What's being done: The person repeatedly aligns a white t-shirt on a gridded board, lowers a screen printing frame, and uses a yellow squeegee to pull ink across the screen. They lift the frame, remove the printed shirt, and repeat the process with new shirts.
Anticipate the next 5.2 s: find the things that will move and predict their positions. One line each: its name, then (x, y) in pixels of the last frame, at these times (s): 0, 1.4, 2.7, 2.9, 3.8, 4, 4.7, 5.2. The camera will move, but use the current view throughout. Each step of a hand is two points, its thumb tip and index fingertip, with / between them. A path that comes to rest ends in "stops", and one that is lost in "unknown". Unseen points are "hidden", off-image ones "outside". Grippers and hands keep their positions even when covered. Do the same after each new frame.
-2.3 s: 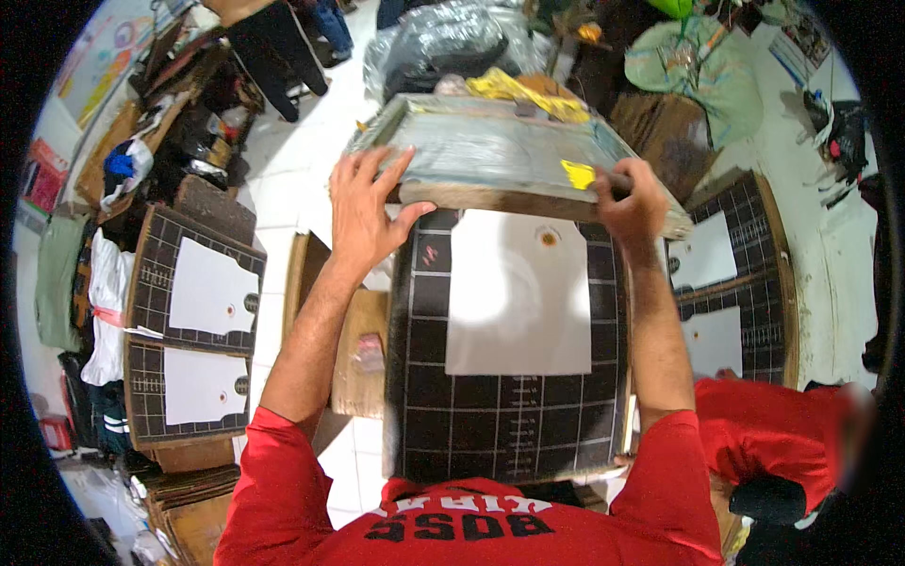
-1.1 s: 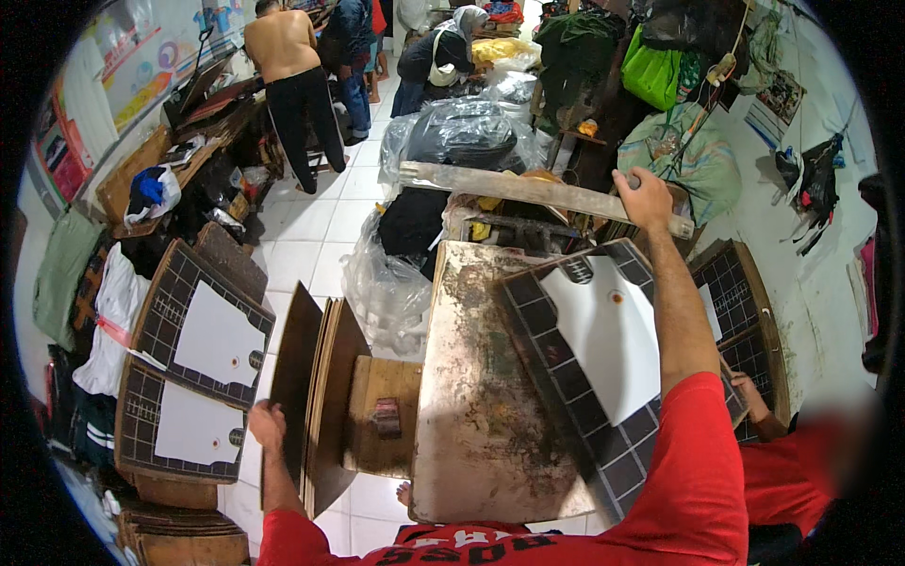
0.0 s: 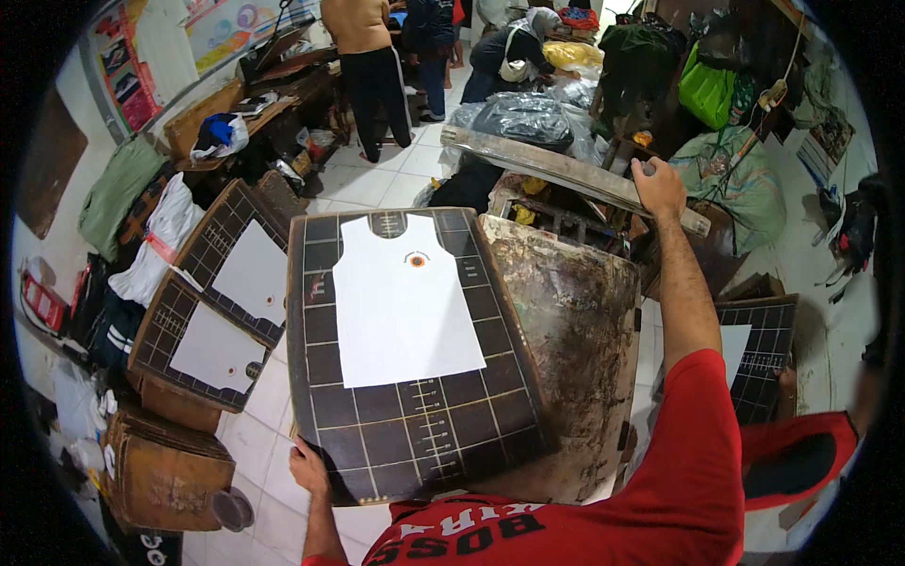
screen printing frame: (573, 173) (549, 159) (527, 273) (525, 275) (524, 268) (524, 269) (540, 229) (563, 185)
small squeegee with yellow ink: (648, 168) (656, 152) (568, 288) (563, 318) (571, 322) (575, 294) (605, 282) (656, 185)
gridded board with white shirt: (417, 354) (522, 372) (539, 328) stops
left hand: (297, 436)/(302, 450) (407, 433)/(379, 423) (470, 342)/(462, 308) (465, 345)/(461, 310) (474, 330)/(465, 308) (474, 330)/(465, 308) (497, 277)/(483, 247) (324, 333)/(325, 338)
right hand: (635, 163)/(649, 162) (636, 148)/(656, 143) (578, 291)/(574, 282) (571, 322)/(571, 312) (579, 326)/(579, 313) (579, 300)/(581, 285) (594, 275)/(610, 271) (640, 176)/(655, 183)

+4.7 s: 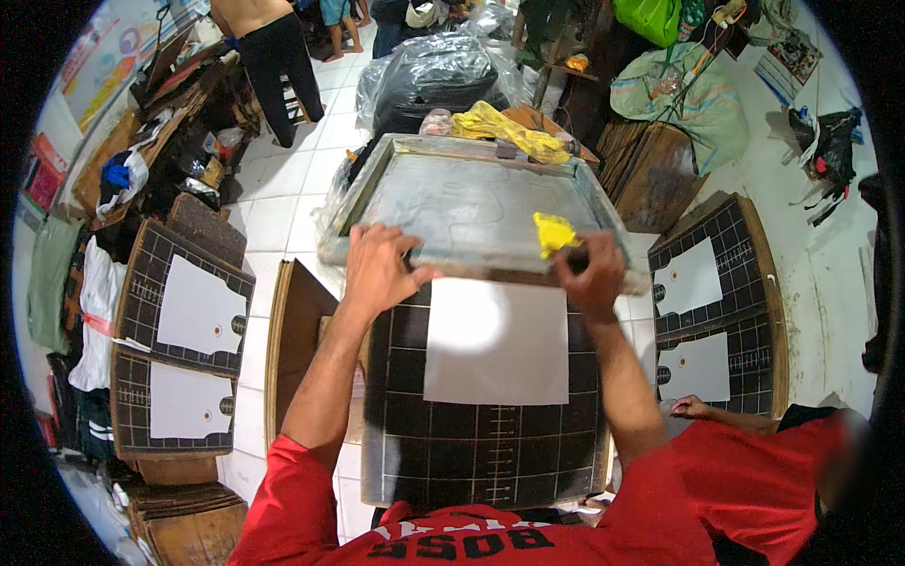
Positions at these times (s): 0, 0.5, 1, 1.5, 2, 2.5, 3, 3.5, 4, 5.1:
screen printing frame: (481, 208) (500, 145) (510, 133) (494, 129) (496, 112) (498, 118) (490, 136) (488, 138) (491, 120) (492, 201)
small squeegee with yellow ink: (573, 258) (625, 132) (637, 120) (626, 116) (597, 88) (593, 99) (607, 122) (610, 123) (609, 93) (587, 196)
gridded board with white shirt: hidden (285, 377) (282, 371) (272, 361) (295, 381) (370, 366) (361, 370) (493, 377) (492, 374) (500, 357)
left hand: (439, 281)/(414, 245) (277, 369)/(280, 371) (270, 382)/(270, 373) (268, 389)/(259, 380) (301, 479)/(300, 468) (327, 495)/(336, 500) (256, 464)/(264, 475) (389, 463)/(364, 459) (387, 455)/(360, 449) (334, 278)/(345, 264)
right hand: (558, 251)/(577, 243) (602, 123)/(623, 129) (612, 109)/(634, 114) (602, 109)/(626, 111) (580, 88)/(601, 80) (577, 96)/(598, 90) (588, 116)/(608, 114) (588, 120)/(614, 106) (592, 90)/(612, 96) (566, 188)/(588, 187)

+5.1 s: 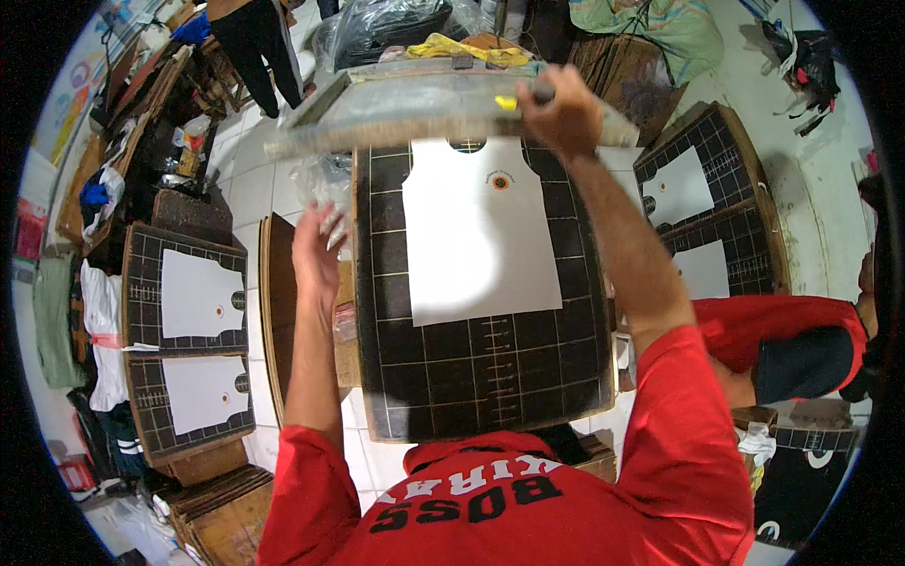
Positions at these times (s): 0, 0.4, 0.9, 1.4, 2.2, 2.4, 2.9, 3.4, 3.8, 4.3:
screen printing frame: (445, 110) (450, 168) (448, 170) (447, 171) (444, 165) (443, 164) (424, 93) (449, 47) (453, 36) (443, 31)
small squeegee with yellow ink: (540, 92) (505, 213) (500, 182) (503, 186) (508, 159) (510, 202) (552, 95) (578, 16) (584, 9) outside
gridded board with white shirt and blue dots: hidden hidden hidden hidden hidden hidden hidden (291, 328) (280, 322) (223, 321)
left hand: (306, 214)/(317, 202) (366, 244)/(346, 248) (413, 265)/(384, 235) (409, 262)/(387, 235) (408, 255)/(386, 235) (408, 255)/(387, 234) (381, 159)/(351, 111) (280, 342)/(290, 348) (273, 346)/(269, 345) (218, 374)/(211, 370)
right hand: (517, 86)/(541, 84) (506, 219)/(508, 209) (509, 186)/(507, 178) (514, 196)/(508, 184) (513, 164)/(512, 153) (523, 210)/(518, 195) (534, 88)/(554, 75) (548, 9)/(571, 12) (553, 3)/(578, 9) outside

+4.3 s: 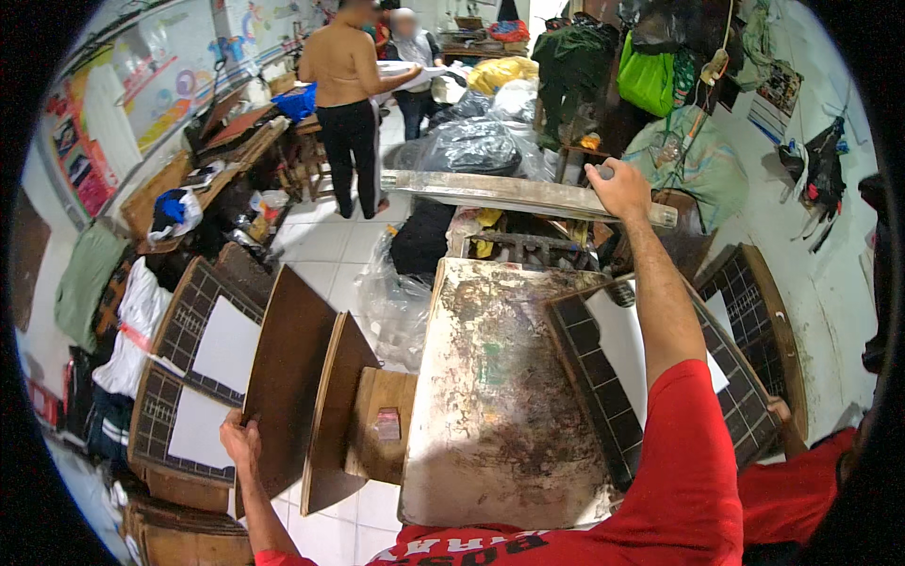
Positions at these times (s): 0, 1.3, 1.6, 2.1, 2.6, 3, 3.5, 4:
screen printing frame: (523, 195) (517, 213) (525, 213) (527, 202) (514, 192) (518, 223) (506, 309) (501, 312)
small squeegee with yellow ink: (604, 171) (597, 188) (602, 192) (608, 176) (612, 161) (603, 205) (550, 356) (547, 320)
gridded board with white shirt and blue dots: (283, 382) (470, 411) (517, 419) (518, 416) (517, 417) (520, 400) stops
left hand: (256, 424)/(251, 417) (336, 462)/(327, 473) (407, 492)/(380, 488) (413, 490)/(386, 474) (413, 489)/(383, 475) (420, 426)/(392, 405) (415, 353)/(409, 359) (465, 386)/(447, 358)
right hand: (587, 168)/(606, 166) (584, 189)/(604, 182) (584, 190)/(602, 182) (590, 178)/(609, 166) (590, 160)/(611, 156) (588, 202)/(606, 201) (539, 366)/(551, 358) (557, 326)/(552, 317)

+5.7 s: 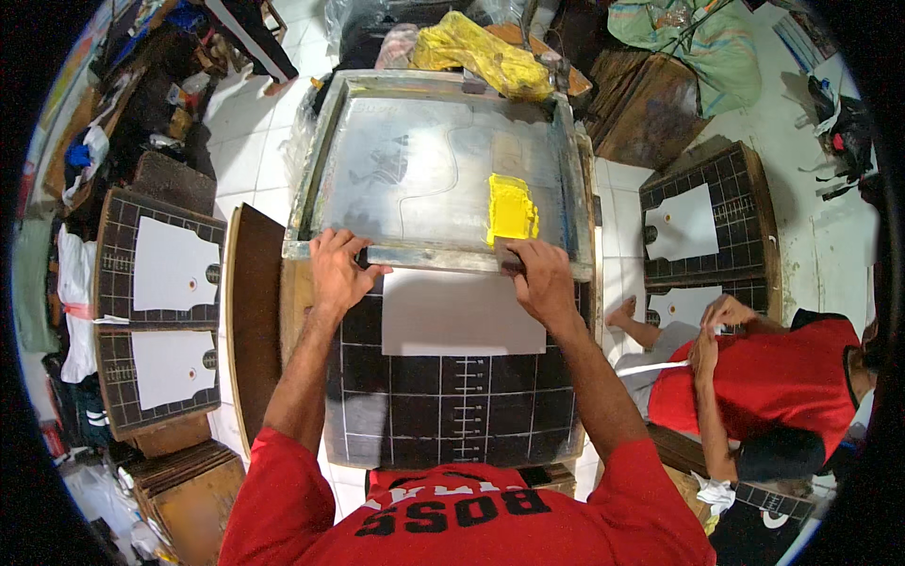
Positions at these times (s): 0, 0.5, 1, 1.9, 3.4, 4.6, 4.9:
screen printing frame: (438, 170) (427, 76) (465, 49) (466, 32) (442, 16) (434, 21) (458, 9)
small squeegee with yellow ink: (511, 258) (610, 73) (645, 47) (639, 25) outside outside outside
gridded board with white shirt: hidden (229, 319) (229, 319) (264, 318) (431, 313) (459, 321) (462, 294)
right hand: (515, 272)/(518, 251) (581, 57)/(609, 62) (617, 31)/(640, 34) (606, 11)/(636, 28) outside outside outside

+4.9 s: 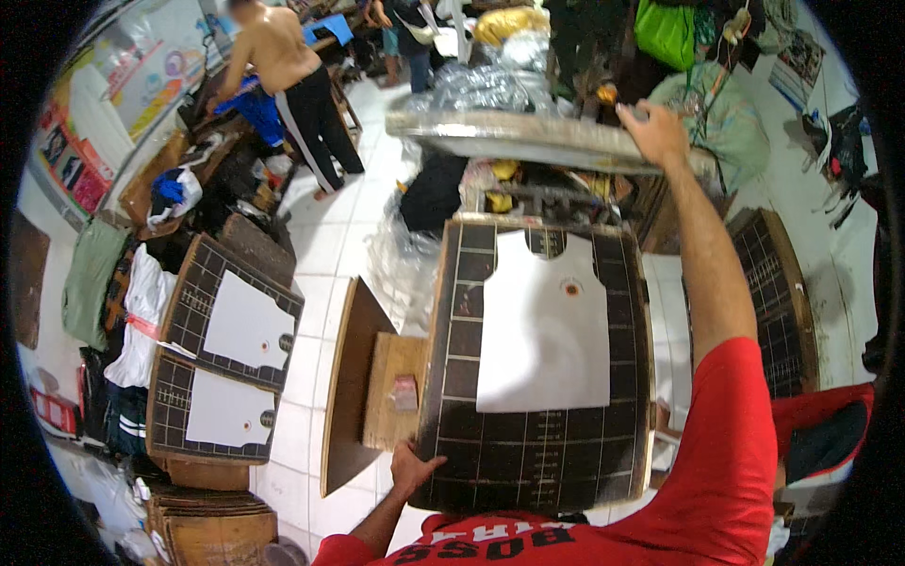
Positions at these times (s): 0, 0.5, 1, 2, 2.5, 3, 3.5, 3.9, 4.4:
screen printing frame: (544, 141) (537, 230) (524, 268) (524, 269) (532, 212) (543, 162) (545, 144) (544, 150) (540, 139)
small squeegee with yellow ink: (638, 113) (613, 259) (574, 290) (574, 321) (620, 241) (650, 150) (659, 135) (647, 134) (624, 114)
gridded board with white shirt: (351, 382) (351, 382) (351, 382) (351, 382) (351, 382) (350, 385) (343, 373) (318, 359) (388, 367)
left hand: (443, 458)/(409, 446) (410, 262)/(428, 260) (488, 354)/(468, 321) (484, 350)/(472, 321) (507, 265)/(486, 229) (337, 390)/(342, 397) (330, 398)/(325, 395) (305, 388)/(295, 384) (371, 491)/(366, 492)
right hand: (618, 108)/(637, 108) (599, 254)/(615, 245) (585, 294)/(581, 285) (586, 331)/(582, 319) (609, 234)/(624, 233) (632, 143)/(651, 153) (638, 128)/(659, 131) (629, 130)/(647, 132) (612, 115)/(625, 110)

